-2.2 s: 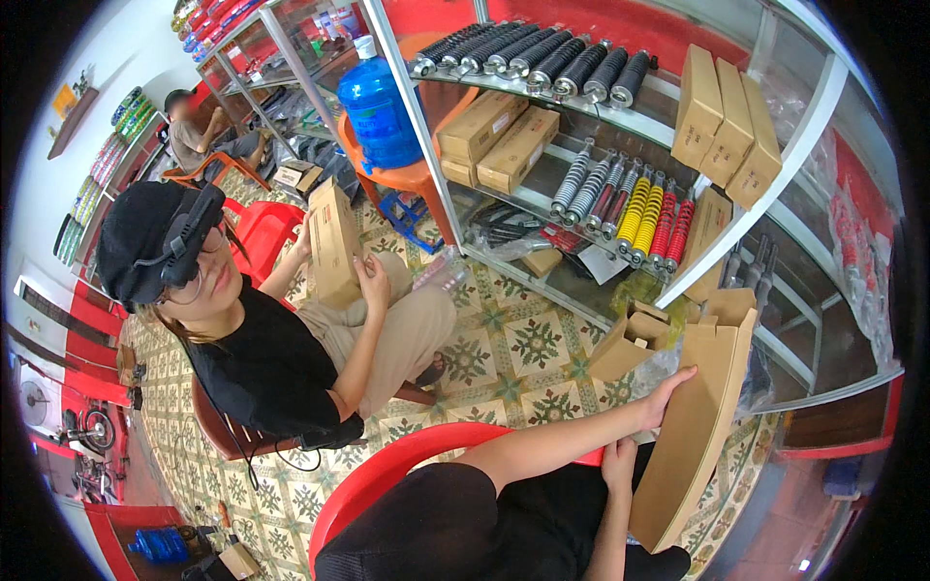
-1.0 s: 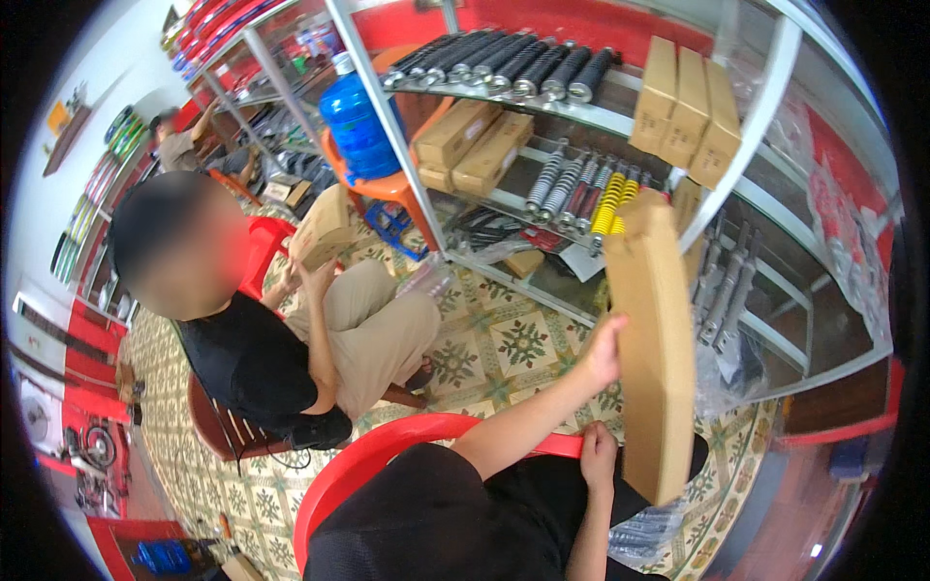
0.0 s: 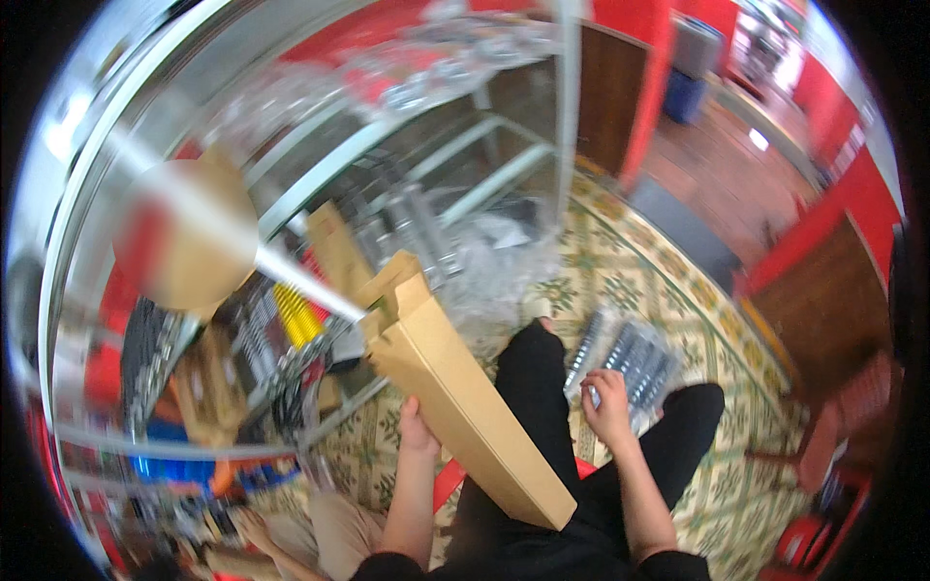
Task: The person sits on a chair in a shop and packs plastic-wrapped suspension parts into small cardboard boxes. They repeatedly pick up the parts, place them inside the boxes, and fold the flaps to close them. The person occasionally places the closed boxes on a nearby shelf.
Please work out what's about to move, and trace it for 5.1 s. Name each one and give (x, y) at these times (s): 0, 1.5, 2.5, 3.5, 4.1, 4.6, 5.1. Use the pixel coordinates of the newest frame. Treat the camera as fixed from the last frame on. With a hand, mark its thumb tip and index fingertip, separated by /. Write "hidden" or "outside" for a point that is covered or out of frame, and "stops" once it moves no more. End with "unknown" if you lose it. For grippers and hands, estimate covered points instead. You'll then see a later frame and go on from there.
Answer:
long brown cardboard box: (462, 395) (576, 231) (589, 251) (475, 232) (507, 314) (500, 307) (503, 314)
plastic-wrapped black shock absorber: (586, 349) (586, 349) (595, 352) (653, 371) (633, 469) (637, 531) outside
left hand: (406, 395)/(426, 377) (585, 254)/(571, 243) (603, 289)/(578, 263) (460, 282)/(420, 246) (496, 356)/(458, 315) (492, 366)/(455, 312) (493, 371)/(454, 316)
right hand: (588, 392)/(588, 385) (562, 362)/(572, 359) (573, 372)/(591, 368) (618, 428)/(617, 382) (581, 533)/(564, 498) (605, 558)/(583, 509) outside/(578, 534)

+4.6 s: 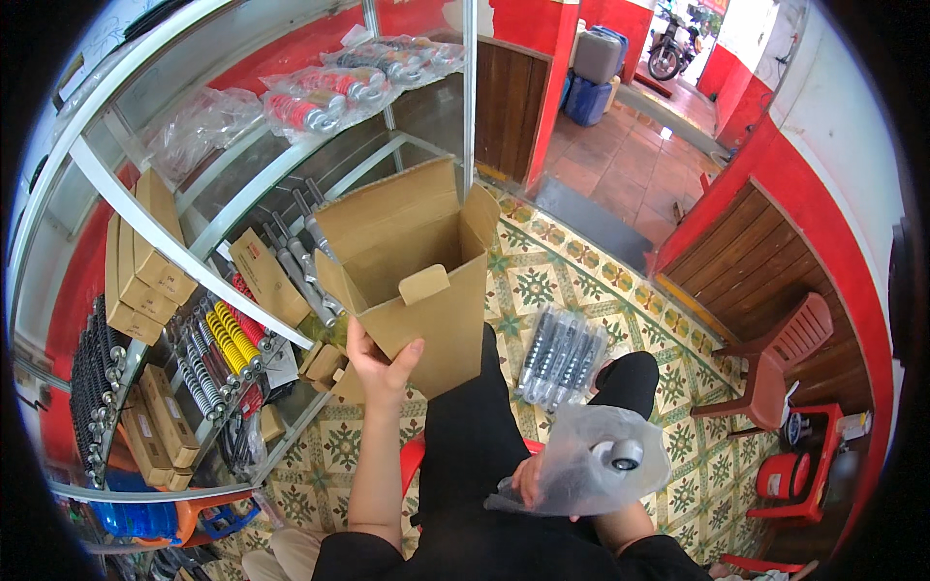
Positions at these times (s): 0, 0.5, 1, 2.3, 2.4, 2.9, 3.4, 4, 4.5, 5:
long brown cardboard box: (417, 290) (421, 298) (422, 303) (502, 336) (489, 360) (520, 352) (470, 336) (456, 305) (413, 323) (422, 335)
plastic-wrapped black shock absorber: (589, 462) (588, 493) (569, 461) (754, 322) (767, 307) (629, 288) (420, 252) (411, 282) hidden hidden
left hand: (418, 341)/(378, 302) (420, 348)/(378, 307) (419, 341)/(377, 304) (475, 392)/(459, 323) (473, 407)/(465, 339) (505, 391)/(490, 325) (469, 352)/(434, 295) (456, 376)/(443, 322) (396, 346)/(419, 314) (426, 324)/(438, 312)
right hand: (571, 504)/(534, 463) (600, 519)/(533, 475) (584, 501)/(527, 445) unknown

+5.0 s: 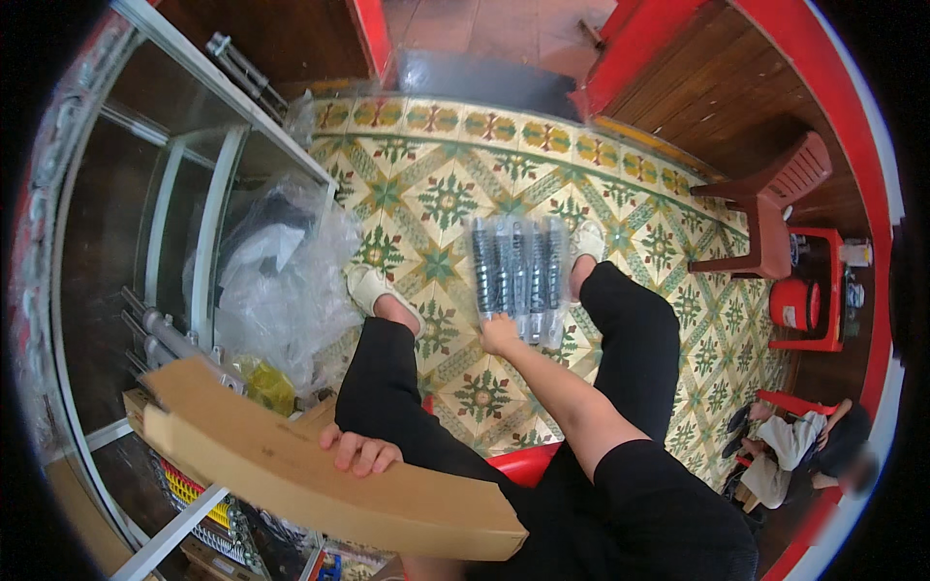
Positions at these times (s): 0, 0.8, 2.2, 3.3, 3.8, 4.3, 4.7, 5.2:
long brown cardboard box: (327, 487) (291, 410) (300, 421) (354, 423) (416, 491) (413, 495) (401, 493) (422, 491)
plastic-wrapped black shock absorber: hidden hidden hidden hidden (319, 470) (351, 495) (339, 486) (363, 488)
plastic-wrapped black shock absorber: (484, 276) (484, 276) (465, 296) (643, 437) (661, 516) (676, 542) (671, 562) (686, 579)
left hand: (322, 452)/(323, 446) (318, 434)/(322, 425) (320, 433)/(328, 423) (340, 475)/(353, 415) (425, 545)/(388, 491) (426, 529)/(400, 485) (421, 530)/(397, 499) (433, 534)/(408, 508)
right hand: (484, 335)/(488, 330) (474, 310)/(497, 289) (465, 305)/(468, 295) (619, 511)/(599, 497) (641, 570)/(622, 558) (648, 580)/(625, 568) (675, 580)/(652, 577) (709, 579)/outside

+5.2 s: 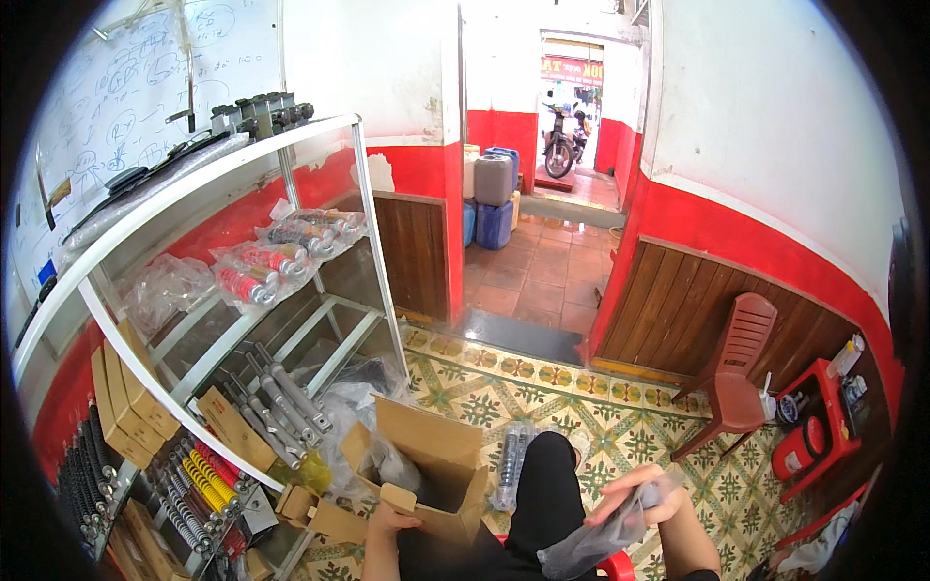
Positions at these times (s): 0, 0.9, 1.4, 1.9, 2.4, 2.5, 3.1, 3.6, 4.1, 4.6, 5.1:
long brown cardboard box: (426, 482) (392, 463) (386, 446) (401, 445) (364, 464) (362, 465) (364, 520) (377, 537) (384, 553) (386, 548) (390, 545)
plastic-wrapped black shock absorber: (394, 465) (349, 439) (341, 431) (359, 434) (321, 440) (322, 445) (327, 495) (334, 492) (347, 516) stops
plastic-wrapped black shock absorber: (607, 529) (599, 501) (594, 504) (565, 513) (548, 510) (543, 503) (522, 514) (522, 524) (534, 509) (537, 528) (517, 540)
left hand: (418, 522)/(409, 502) (399, 502)/(380, 467) (401, 490)/(384, 462) (399, 486)/(367, 453) (368, 487)/(342, 444) (371, 493)/(336, 448) (383, 538)/(321, 496) (390, 546)/(341, 501) (404, 562)/(343, 516) (400, 562)/(338, 518) (406, 562)/(334, 518)
right hand: (629, 522)/(601, 492) (604, 499)/(582, 441) (624, 483)/(599, 446) (589, 486)/(565, 456) (562, 471)/(550, 450) (554, 468)/(544, 452) (507, 474)/(507, 468) (498, 495)/(492, 473) (523, 470)/(517, 446) (531, 486)/(528, 468) (489, 504)/(485, 481)

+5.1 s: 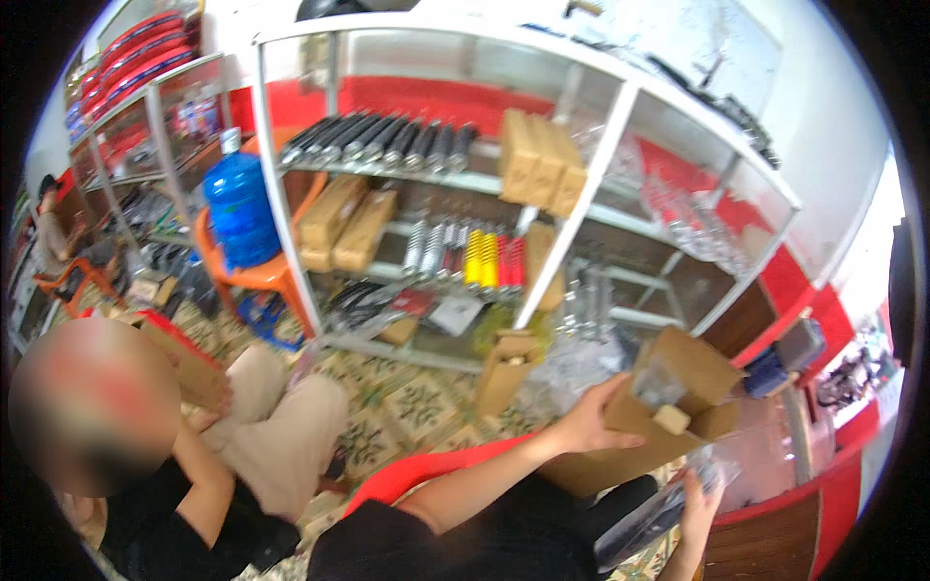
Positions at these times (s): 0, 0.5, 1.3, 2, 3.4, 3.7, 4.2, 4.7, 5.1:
long brown cardboard box: (647, 424) (636, 423) (642, 431) (641, 422) (669, 416) (672, 415) (645, 417) (631, 412) (629, 419)
plastic-wrapped black shock absorber: (657, 385) (638, 380) (651, 394) (675, 373) hidden hidden hidden hidden hidden
plastic-wrapped black shock absorber: (657, 516) (819, 466) (781, 363) (735, 371) (701, 428) (681, 422) (665, 405) hidden hidden
left hand: (639, 444)/(640, 374) (628, 442)/(634, 377) (642, 450)/(642, 392) (651, 434)/(650, 379) (648, 452)/(652, 385) (653, 450)/(653, 399) (642, 430)/(637, 381) (642, 432)/(615, 336) (632, 441)/(614, 352)

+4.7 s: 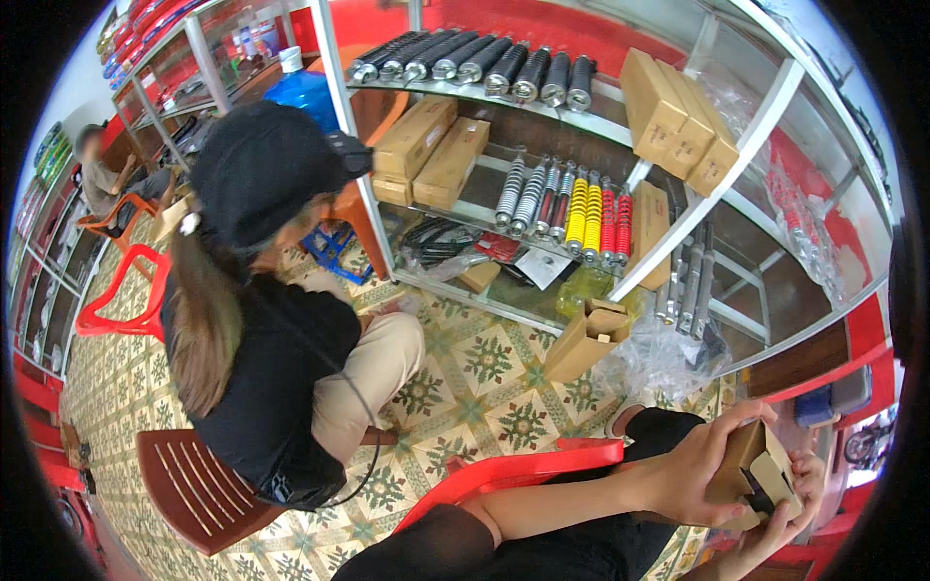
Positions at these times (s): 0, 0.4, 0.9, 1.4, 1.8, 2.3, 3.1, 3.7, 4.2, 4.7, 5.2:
long brown cardboard box: (734, 479) (730, 491) (726, 511) (713, 514) (701, 506) (711, 519) (696, 498) (689, 496) (687, 505) (689, 500) (699, 494)
left hand: (736, 510)/(760, 400) (725, 519)/(755, 422) (744, 507)/(758, 476) (770, 486)/(772, 464) (776, 478)/(780, 441) (765, 500)/(765, 463) (758, 476)/(757, 433) (748, 480)/(748, 434) (751, 485)/(751, 444) (735, 460)/(733, 423) (769, 469)/(764, 433)
right hand: (784, 505)/(796, 479) (770, 522)/(777, 505) (772, 528)/(772, 514) (778, 490)/(779, 495) (795, 461)/(790, 463) (782, 508)/(778, 491) (765, 467)/(774, 468) (760, 468)/(765, 469) (762, 483)/(768, 476) (749, 471)/(758, 465) (781, 459)/(788, 450)

